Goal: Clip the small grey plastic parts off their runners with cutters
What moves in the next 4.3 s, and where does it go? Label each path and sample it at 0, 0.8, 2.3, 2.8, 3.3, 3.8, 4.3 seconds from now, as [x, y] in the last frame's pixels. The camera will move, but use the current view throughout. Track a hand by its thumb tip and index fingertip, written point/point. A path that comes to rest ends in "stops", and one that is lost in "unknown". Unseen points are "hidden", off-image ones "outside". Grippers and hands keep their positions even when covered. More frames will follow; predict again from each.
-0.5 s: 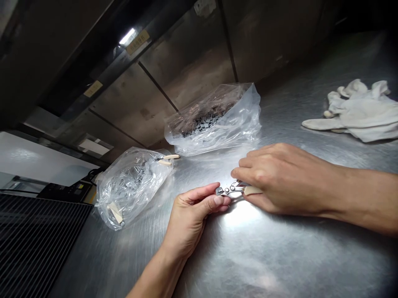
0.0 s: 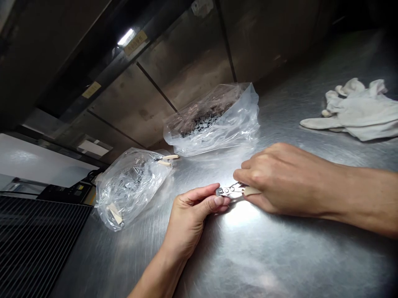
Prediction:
cutters with cream handles: [244, 190] [242, 184] [242, 185] [241, 185] [241, 174] [235, 170] [231, 163]
small grey plastic part: [219, 191] [217, 190] [215, 188] [216, 188] [214, 187] [210, 188] hidden
left hand: [226, 197]/[220, 187] [224, 194]/[218, 184] [223, 192]/[215, 183] [223, 193]/[215, 183] [222, 193]/[213, 183] [214, 188]/[207, 186] [185, 94]/[185, 98]
right hand: [247, 188]/[251, 187] [247, 180]/[249, 181] [248, 181]/[248, 181] [246, 181]/[249, 182] [247, 176]/[250, 175] [231, 175]/[240, 171] [229, 167]/[232, 161]

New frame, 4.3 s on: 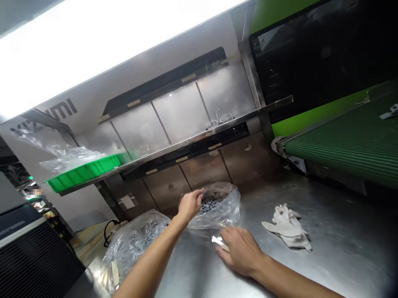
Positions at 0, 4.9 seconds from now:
left hand: [202, 190]/[201, 190] [281, 255]/[295, 248]

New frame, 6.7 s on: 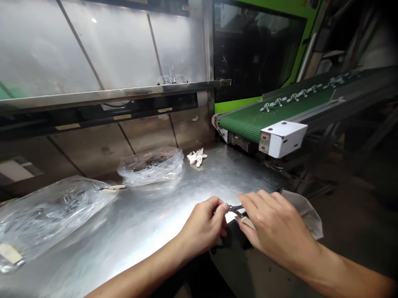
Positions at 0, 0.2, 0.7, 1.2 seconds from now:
cutters with cream handles: [241, 215] [242, 220] [243, 211] [231, 218]
left hand: [229, 205]/[228, 218] [225, 206]/[222, 222] [236, 246]/[227, 209] [219, 211]/[223, 227]
right hand: [244, 216]/[239, 203] [248, 222]/[243, 209] [246, 209]/[239, 193] [235, 213]/[226, 198]

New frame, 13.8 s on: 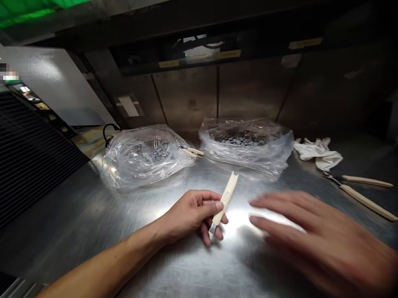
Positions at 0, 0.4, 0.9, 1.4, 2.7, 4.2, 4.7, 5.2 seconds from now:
cream utility knife: [225, 201] [231, 208] [245, 208] [247, 213] [242, 220] [241, 225] [243, 224] [248, 215]
left hand: [228, 206]/[227, 210] [225, 199]/[231, 213] [226, 203]/[230, 209] [226, 207]/[231, 213] [225, 217]/[224, 232] [219, 231]/[224, 234] [220, 228]/[222, 232] [226, 230]/[211, 234]
right hand: [258, 225]/[239, 211] [242, 212]/[243, 219] [266, 215]/[250, 219] [273, 222]/[248, 221] [249, 227]/[258, 225] unknown

